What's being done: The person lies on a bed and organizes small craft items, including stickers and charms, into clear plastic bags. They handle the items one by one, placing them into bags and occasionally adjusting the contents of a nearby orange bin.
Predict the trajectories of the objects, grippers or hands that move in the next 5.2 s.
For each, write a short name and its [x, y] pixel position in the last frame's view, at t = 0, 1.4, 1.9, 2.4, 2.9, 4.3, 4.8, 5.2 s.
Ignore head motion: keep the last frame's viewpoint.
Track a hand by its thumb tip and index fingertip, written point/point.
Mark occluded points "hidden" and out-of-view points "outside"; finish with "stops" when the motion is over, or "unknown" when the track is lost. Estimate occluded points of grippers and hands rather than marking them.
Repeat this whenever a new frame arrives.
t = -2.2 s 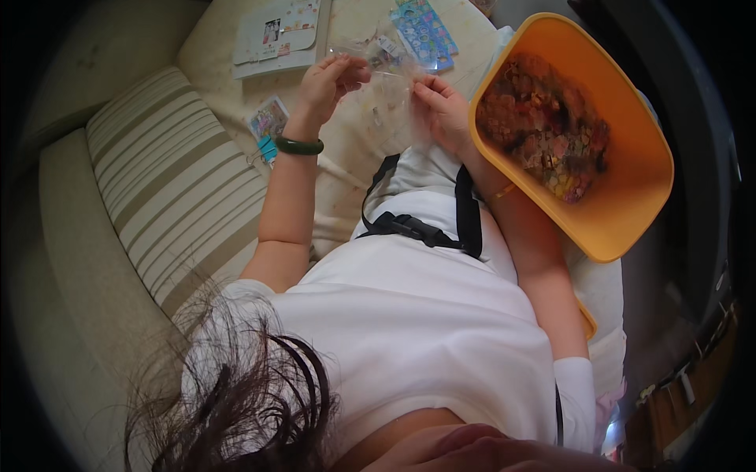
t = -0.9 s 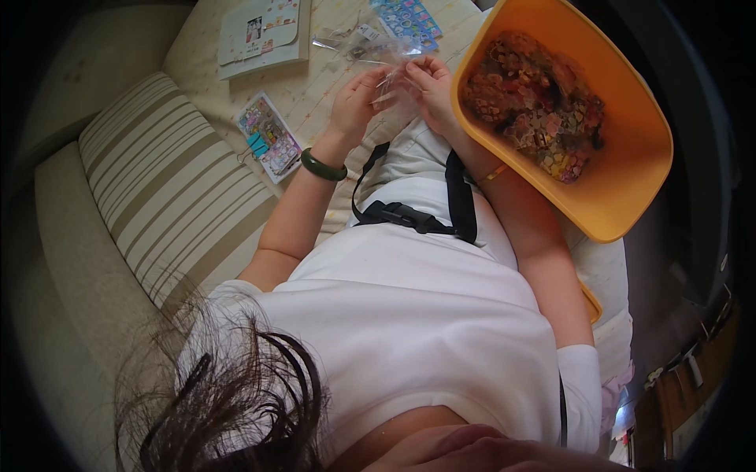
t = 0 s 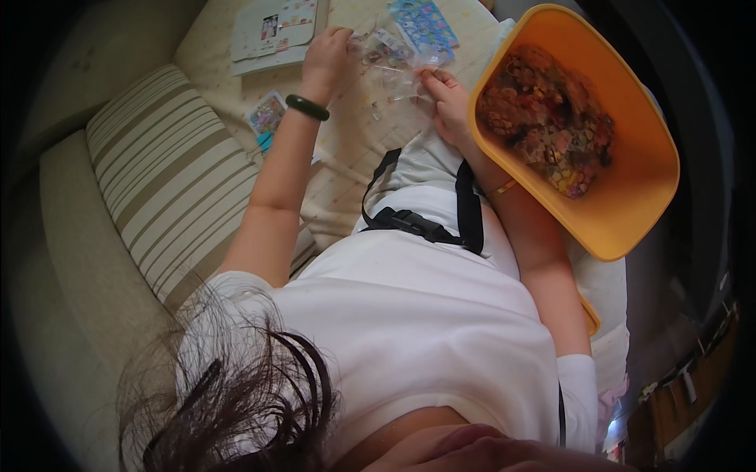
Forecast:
clear plastic bag: [404, 83] [405, 89] [411, 83] [408, 79] [396, 99] [408, 92] [406, 94] [400, 90]
left hand: [354, 45]/[353, 35] [390, 82]/[391, 56] [396, 112]/[387, 87] [408, 93]/[386, 60] [396, 87]/[385, 77] [391, 84]/[406, 79] [370, 80]/[392, 82] [357, 81]/[370, 81]
right hand: [426, 76]/[417, 72] [419, 81]/[411, 77] [433, 72]/[426, 66] [424, 76]/[419, 65] [401, 97]/[397, 80] [424, 80]/[416, 69] [433, 73]/[431, 67] [436, 70]/[434, 65]

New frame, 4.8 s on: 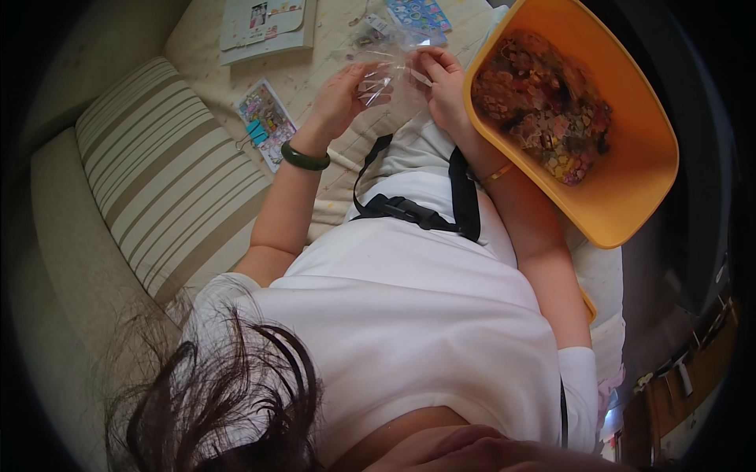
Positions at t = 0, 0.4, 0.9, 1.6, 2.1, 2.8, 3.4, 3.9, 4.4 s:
clear wrapper with white header strip: [374, 25] [374, 25] [374, 25] [374, 25] [374, 25] [374, 25] [370, 27] [340, 0] [314, 12]
left hand: [359, 65]/[382, 66] [346, 66]/[359, 66] [367, 62]/[383, 67] [382, 56]/[385, 45] outside [398, 99]/[403, 91] [365, 36]/[357, 17] [339, 3]/[338, 2] [312, 19]/[311, 17]
right hand: [425, 56]/[422, 50] [427, 54]/[425, 48] [412, 63]/[409, 53] [403, 72]/[397, 67] [418, 66]/[411, 60] [419, 67]/[411, 64] [417, 65]/[406, 61] [407, 77]/[392, 77] [416, 71]/[402, 67]

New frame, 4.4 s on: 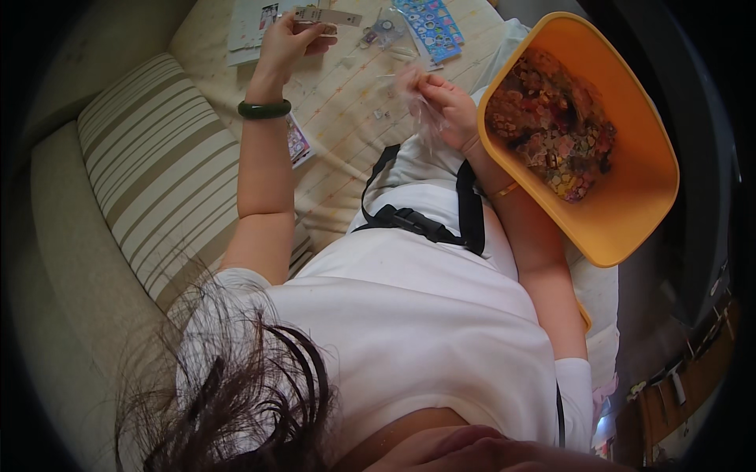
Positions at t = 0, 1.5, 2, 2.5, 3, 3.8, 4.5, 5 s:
clear plastic bag: [406, 104] [413, 119] [419, 91] [421, 90] [410, 92] [408, 86] [413, 83] [439, 82]
clear wrapper with white header strip: [328, 18] [346, 10] stops
left hand: [326, 24]/[324, 22] [362, 57]/[368, 62] [356, 62]/[368, 64] [347, 66]/[355, 58] [375, 103]/[384, 91] [375, 96]/[379, 71] [405, 100]/[392, 59] [368, 67]/[363, 45]
right hand: [427, 84]/[413, 79] [414, 109]/[403, 113] [430, 80]/[420, 75] [431, 75]/[421, 70] [424, 79]/[414, 75] [437, 76]/[428, 68] [426, 75]/[419, 69] [445, 70]/[440, 67]

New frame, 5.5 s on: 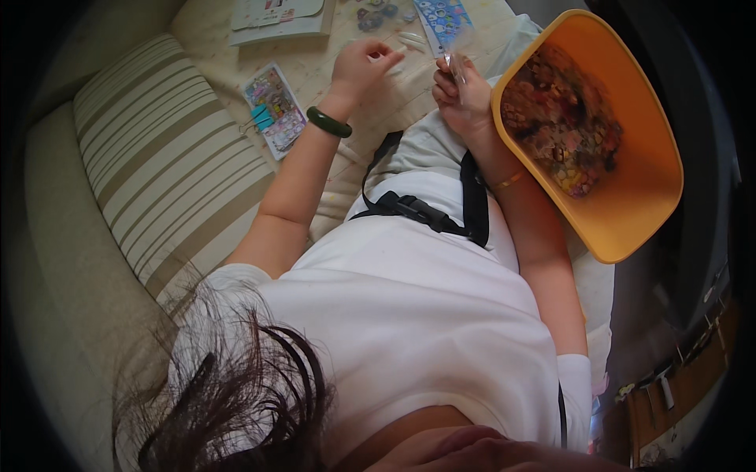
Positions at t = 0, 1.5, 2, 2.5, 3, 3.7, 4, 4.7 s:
clear plastic bag: [455, 66] [413, 84] [421, 74] [441, 78] [440, 81] [436, 86] [429, 91] [419, 96]
blue sticker sheet: [441, 21] [441, 21] [441, 21] [441, 21] [441, 21] [448, 2] [419, 5] hidden
clear sheet of dark round stickers: [379, 15] [379, 15] [379, 15] [379, 15] [379, 15] outside hidden hidden
left hand: [398, 56]/[392, 55] [384, 69]/[392, 64] [411, 95]/[403, 65] [365, 63]/[329, 46] [422, 98]/[374, 42] [431, 11]/outside outside outside
right hand: [455, 60]/[452, 60] [427, 71]/[414, 67] [436, 61]/[426, 56] [444, 67]/[436, 63] [444, 74]/[436, 69] [438, 72]/[430, 67] [429, 77]/[423, 72] [416, 90]/[411, 86]

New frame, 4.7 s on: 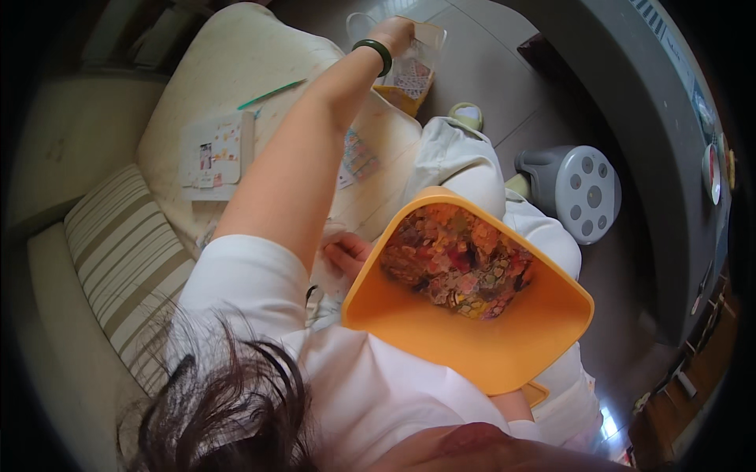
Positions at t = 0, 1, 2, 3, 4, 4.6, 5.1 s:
pastel patterned sticker sheet with white label: [356, 159] [356, 159] [356, 159] [356, 159] [356, 159] [356, 159] [320, 171]
left hand: [405, 36]/[408, 36] [307, 70]/[309, 66] [275, 140]/[275, 138] [300, 162]/[290, 158] [387, 239]/[398, 206] [358, 178]/[334, 136] [318, 189]/[332, 162]
right hand: [329, 247]/[324, 244] [332, 239]/[325, 234] [336, 234]/[330, 229] stops

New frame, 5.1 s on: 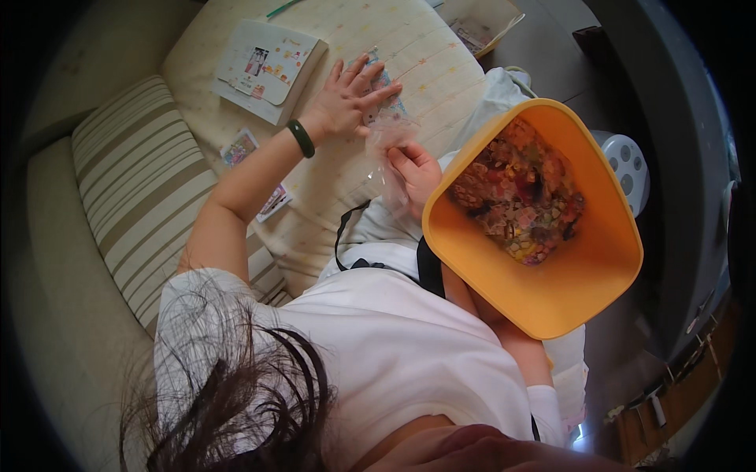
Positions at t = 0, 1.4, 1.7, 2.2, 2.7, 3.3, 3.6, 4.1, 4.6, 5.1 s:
clear plastic bag: [390, 159] [384, 165] [391, 158] [399, 152] [400, 151] [403, 151] [399, 151] [407, 151] [407, 157] [393, 169]
pastel patterned sticker sheet with white label: [380, 90] [475, 33] [475, 33] hidden hidden hidden hidden hidden hidden hidden
left hand: [372, 109]/[395, 83] [465, 11]/outside [401, 47]/[410, 36] [361, 58]/[370, 49] [360, 95]/[363, 79] [365, 94]/[365, 92] [359, 94]/[359, 93] [369, 148]/[368, 140] [400, 45]/[401, 44] [484, 4]/[477, 2]
right hand: [394, 149]/[387, 142] [390, 155]/[384, 149] [396, 147]/[391, 140] [402, 147]/[398, 141] [402, 147]/[397, 141] [403, 145]/[399, 139] [403, 144]/[397, 139] [407, 141]/[405, 136] [406, 145]/[401, 142] [389, 160]/[387, 161]

